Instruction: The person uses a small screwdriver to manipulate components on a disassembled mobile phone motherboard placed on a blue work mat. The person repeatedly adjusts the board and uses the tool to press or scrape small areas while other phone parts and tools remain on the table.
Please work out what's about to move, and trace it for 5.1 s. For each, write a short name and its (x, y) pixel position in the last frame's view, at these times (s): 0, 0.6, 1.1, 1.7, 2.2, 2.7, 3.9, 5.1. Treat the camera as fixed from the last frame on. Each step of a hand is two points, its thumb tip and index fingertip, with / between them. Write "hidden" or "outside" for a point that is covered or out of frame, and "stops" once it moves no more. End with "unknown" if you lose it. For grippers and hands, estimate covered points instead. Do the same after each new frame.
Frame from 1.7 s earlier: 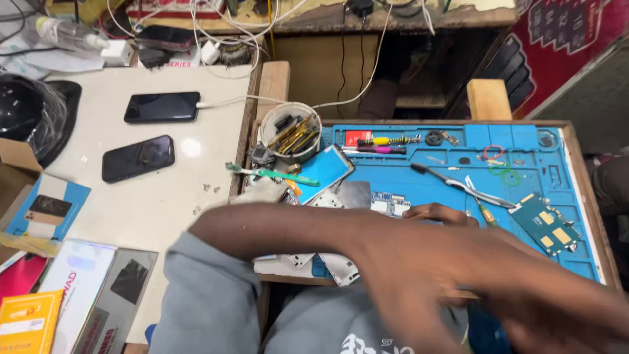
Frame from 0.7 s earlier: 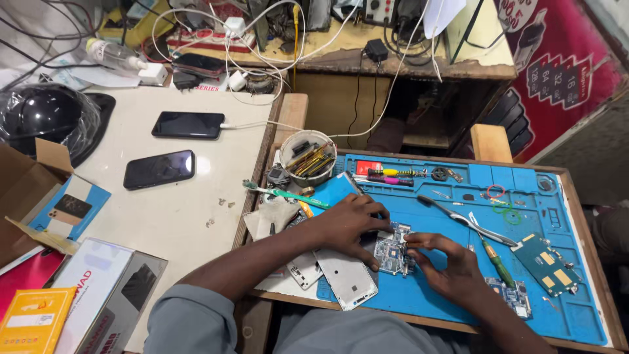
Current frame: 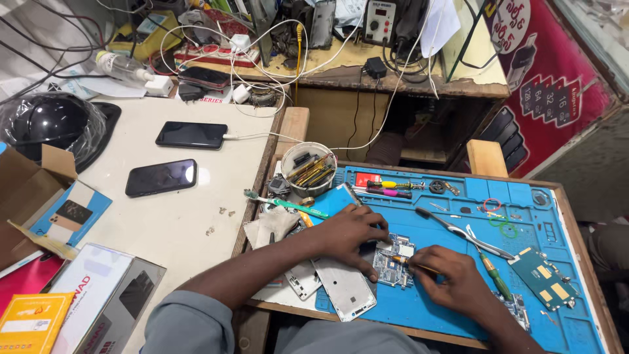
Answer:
small orange screwdriver: (417, 265) (410, 267) (409, 262) (408, 266) (408, 265) (418, 278) (408, 270) hidden
left hand: (371, 284)/(387, 243) (371, 284)/(386, 243) (369, 285)/(389, 241) (369, 285)/(388, 241) (370, 285)/(389, 241) (371, 285)/(388, 240) (371, 286)/(388, 242) (407, 286)/(424, 264)
right hand: (415, 272)/(412, 261) (419, 277)/(403, 261) (420, 280)/(400, 261) (418, 279)/(403, 266) (420, 279)/(402, 264) (418, 288)/(408, 278) (418, 281)/(406, 269) (432, 293)/(408, 294)

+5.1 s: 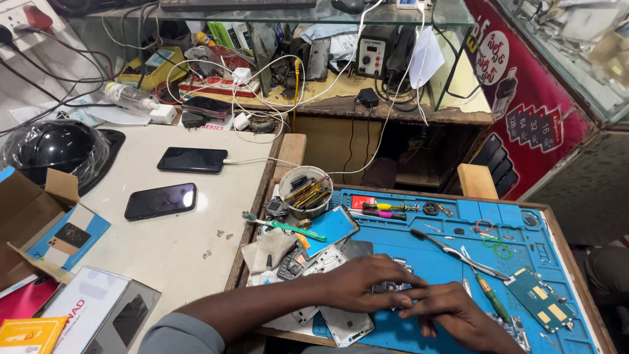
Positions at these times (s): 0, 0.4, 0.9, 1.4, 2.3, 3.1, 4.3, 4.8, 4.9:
small orange screwdriver: hidden hidden (414, 277) (417, 288) (418, 297) (417, 296) (415, 297) (407, 288) (417, 278)
left hand: (404, 306)/(420, 284) (402, 301)/(408, 290) (383, 290)/(391, 259) (373, 306)/(390, 259) stops
right hand: (430, 315)/(405, 316) (428, 314)/(407, 315) (429, 287)/(407, 261) (420, 298)/(408, 281) (419, 304)/(409, 288) (416, 305)/(407, 291) (416, 304)/(405, 291) (416, 292)/(408, 281) (419, 287)/(411, 274)

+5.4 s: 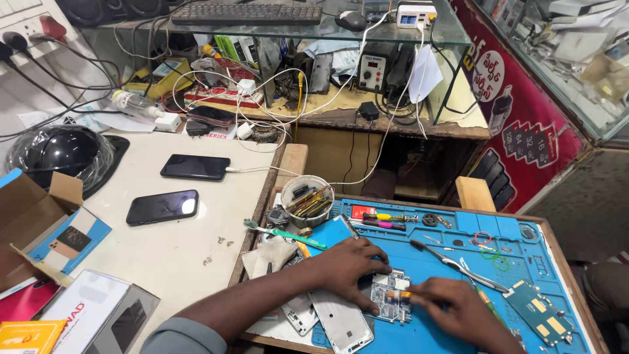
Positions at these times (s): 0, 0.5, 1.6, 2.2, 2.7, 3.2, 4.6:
small orange screwdriver: (409, 295) (414, 291) (418, 294) (417, 303) (418, 304) hidden (421, 302)
left hand: (373, 317)/(387, 271) (372, 317)/(387, 272) (370, 317)/(385, 273) (370, 315)/(386, 272) (397, 315)/(419, 281) outside/(541, 352) outside/(424, 349)
right hand: (417, 302)/(411, 293) (417, 299)/(409, 286) (419, 305)/(408, 286) (419, 315)/(410, 297) (416, 311)/(411, 295) (419, 303)/(413, 286) (421, 311)/(414, 299)

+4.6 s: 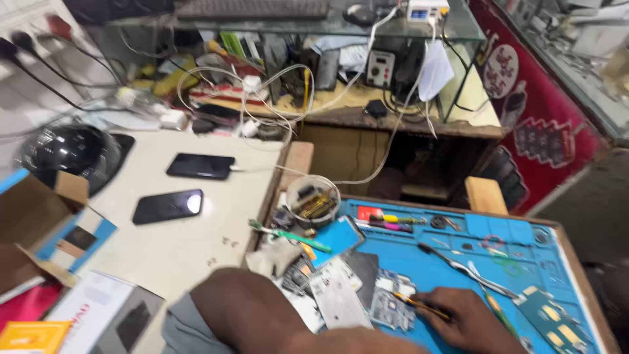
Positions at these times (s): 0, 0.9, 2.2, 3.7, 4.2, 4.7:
small orange screwdriver: (422, 306) (422, 309) (415, 321) (417, 314) (423, 301) (420, 302)
phone motherboard with silver shields: (393, 301) (389, 313) stops
left hand: outside (380, 337)/(394, 284) (374, 340)/(395, 284) (373, 335)/(393, 283) stops

